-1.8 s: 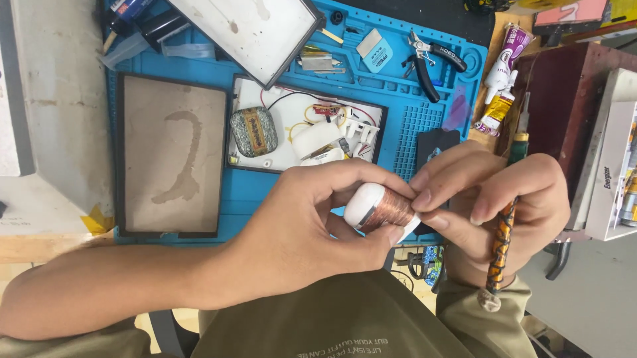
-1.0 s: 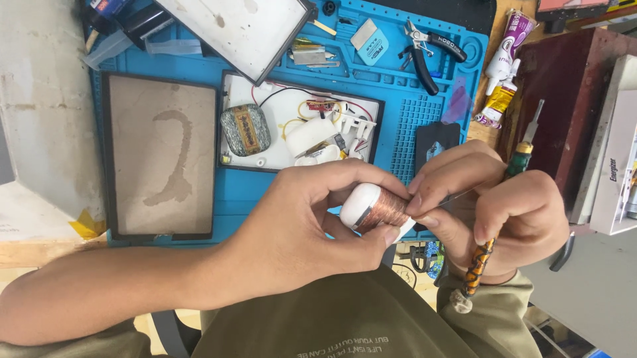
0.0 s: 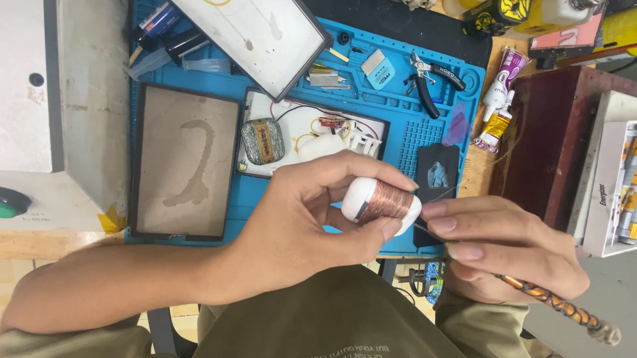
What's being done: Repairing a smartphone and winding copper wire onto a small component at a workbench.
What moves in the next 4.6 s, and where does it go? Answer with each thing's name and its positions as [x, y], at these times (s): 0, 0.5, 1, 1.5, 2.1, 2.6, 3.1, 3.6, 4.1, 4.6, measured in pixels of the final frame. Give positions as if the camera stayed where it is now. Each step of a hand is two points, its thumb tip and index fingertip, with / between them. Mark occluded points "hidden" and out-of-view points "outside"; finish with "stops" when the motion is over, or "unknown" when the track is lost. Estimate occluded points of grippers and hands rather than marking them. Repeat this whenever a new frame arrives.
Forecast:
craft knife with orange and black handle: [523, 285] [502, 294] [499, 290] [501, 290] [499, 296] [495, 297] [539, 241] [561, 248] [524, 227] [489, 215]
left hand: [396, 228]/[408, 188] [395, 225]/[405, 185] [394, 222]/[404, 184] [394, 224]/[405, 187] [393, 226]/[406, 189] [393, 221]/[403, 189] [403, 227]/[409, 186] [404, 231]/[418, 189] [402, 231]/[412, 196] [406, 235]/[416, 206]
right hand: [456, 271]/[458, 248] [434, 275]/[447, 245] [433, 269]/[445, 240] [436, 273]/[444, 241] [430, 269]/[440, 243] [424, 263]/[431, 238] [493, 251]/[466, 214] [518, 248]/[488, 230] [453, 197]/[432, 185] [419, 240]/[445, 211]

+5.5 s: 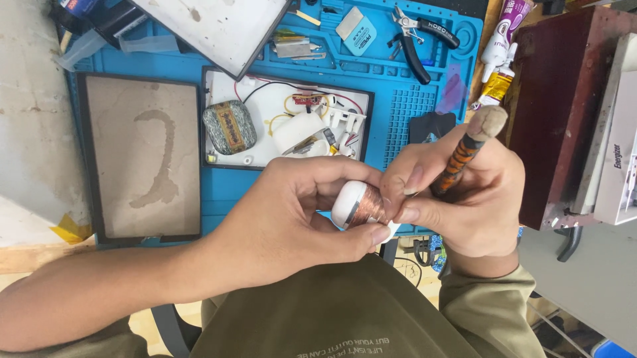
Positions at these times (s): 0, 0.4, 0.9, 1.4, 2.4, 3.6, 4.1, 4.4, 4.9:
white earbud case wound with copper wire: [365, 209] [364, 208] [365, 194] [367, 198] [354, 194] [348, 183] stops
craft knife with orange and black handle: [457, 163] [456, 163] [592, 141] [618, 207] [532, 262] [502, 260] [500, 256] [500, 254] [505, 244]
left hand: [385, 233]/[396, 200] [385, 233]/[390, 210] [382, 215]/[395, 181] [383, 224]/[392, 189] [380, 221]/[389, 161] [373, 204]/[384, 148] [372, 204]/[385, 148] [371, 204]/[383, 148] [370, 210]/[383, 148]
right hand: [398, 216]/[417, 182] [395, 214]/[420, 184] [636, 117]/[636, 36] [624, 224]/[534, 192] [446, 246]/[427, 214] [418, 231]/[416, 206] [414, 226]/[415, 202] [412, 225]/[413, 205] [423, 225]/[417, 198]

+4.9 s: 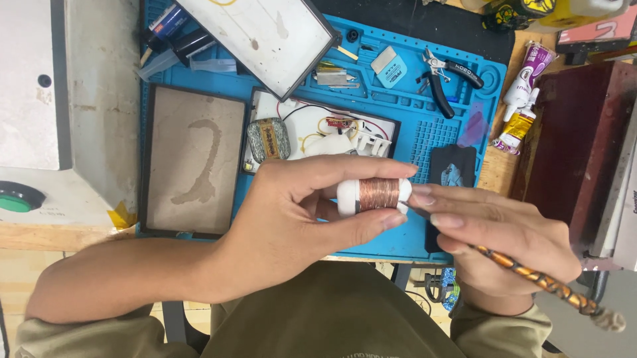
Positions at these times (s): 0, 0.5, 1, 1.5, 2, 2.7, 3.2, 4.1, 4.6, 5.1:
white earbud case wound with copper wire: [374, 195] [353, 258] [343, 246] stops
craft knife with orange and black handle: [516, 267] [509, 316] [503, 351] outside outside outside outside [353, 343] hidden hidden
flat gray razor blade: [330, 77] [330, 77] [330, 77] [330, 77] [330, 77] [330, 77] [342, 151] [369, 322] [359, 353] outside
left hand: [392, 223]/[408, 170] [365, 274]/[367, 245] [339, 271]/[341, 240] [374, 354]/[375, 347] outside outside [320, 327]/[334, 316] [363, 333]/[382, 318] [352, 348]/[358, 330] outside
right hand: [439, 244]/[435, 219] outside [460, 320]/[459, 313] outside outside [374, 143]/[375, 134] [344, 69]/[356, 80] [383, 328]/[394, 288] outside/[366, 338] outside

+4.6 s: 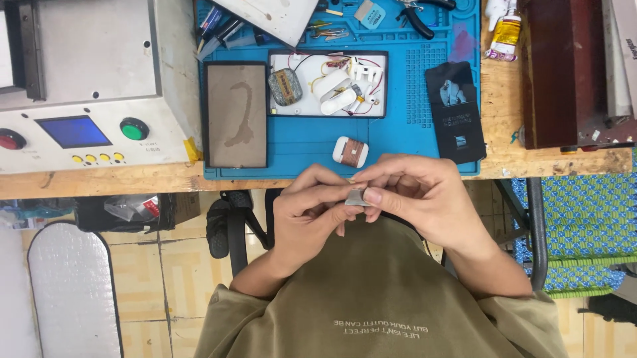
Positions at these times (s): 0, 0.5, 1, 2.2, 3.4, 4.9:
craft knife with orange and black handle: hidden hidden hidden [301, 218] [251, 217] hidden
flat gray razor blade: [358, 198] [262, 225] [244, 238] [300, 234] [270, 243] outside
left hand: [357, 204]/[356, 183] [272, 230]/[267, 214] [263, 239]/[255, 227] [291, 239]/[296, 220] [260, 212]/[252, 202] [88, 275]/[74, 303]
right hand: [368, 195]/[359, 178] [277, 220]/[265, 207] [262, 233]/[251, 219] [316, 227]/[303, 203] [285, 233]/[268, 220] outside

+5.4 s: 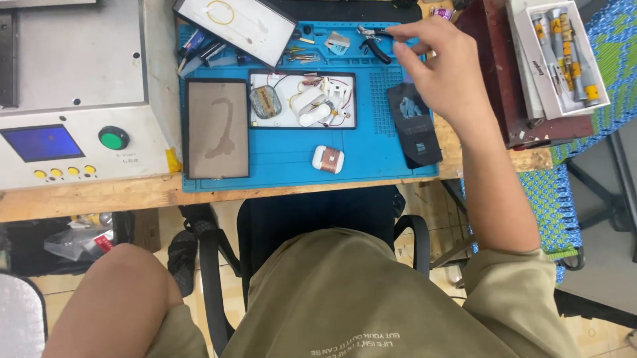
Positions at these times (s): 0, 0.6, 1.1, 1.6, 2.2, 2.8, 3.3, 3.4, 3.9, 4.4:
white earbud case wound with copper wire: [328, 159] [328, 159] [328, 159] [333, 166] [359, 199] [357, 207] [357, 208] [356, 206] [353, 203] [353, 202]
craft knife with orange and black handle: hidden [303, 264] [395, 239] [433, 197] [470, 201] [467, 213] [464, 214] [462, 212] [457, 205] [459, 207]
right hand: [398, 45]/[390, 30] [377, 260]/[362, 231] [372, 253]/[359, 224] [407, 190]/[394, 183] [431, 207]/[428, 202] [421, 223]/[418, 214] [416, 226]/[415, 216] [414, 224]/[413, 217] [412, 218]/[405, 208] [411, 218]/[406, 210]

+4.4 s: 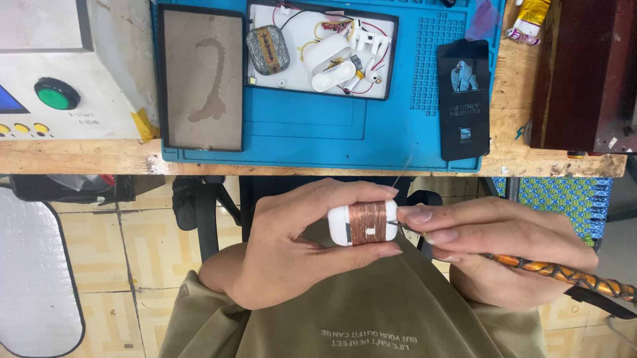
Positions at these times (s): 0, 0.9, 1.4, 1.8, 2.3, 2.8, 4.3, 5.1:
white earbud case wound with copper wire: [363, 223] [366, 219] [367, 217] [365, 214] stops
craft knife with orange and black handle: [518, 262] [523, 254] [524, 247] [521, 251] [522, 246] stops
left hand: [396, 253]/[387, 193] [399, 248]/[391, 190] [400, 248]/[391, 189] [397, 246]/[388, 186] stops
right hand: [441, 258]/[435, 240] [447, 249]/[439, 235] [444, 243]/[441, 226] [441, 246]/[438, 232] [440, 239]/[442, 223] [443, 240]/[445, 223] [438, 233]/[439, 220] [433, 237]/[437, 217]

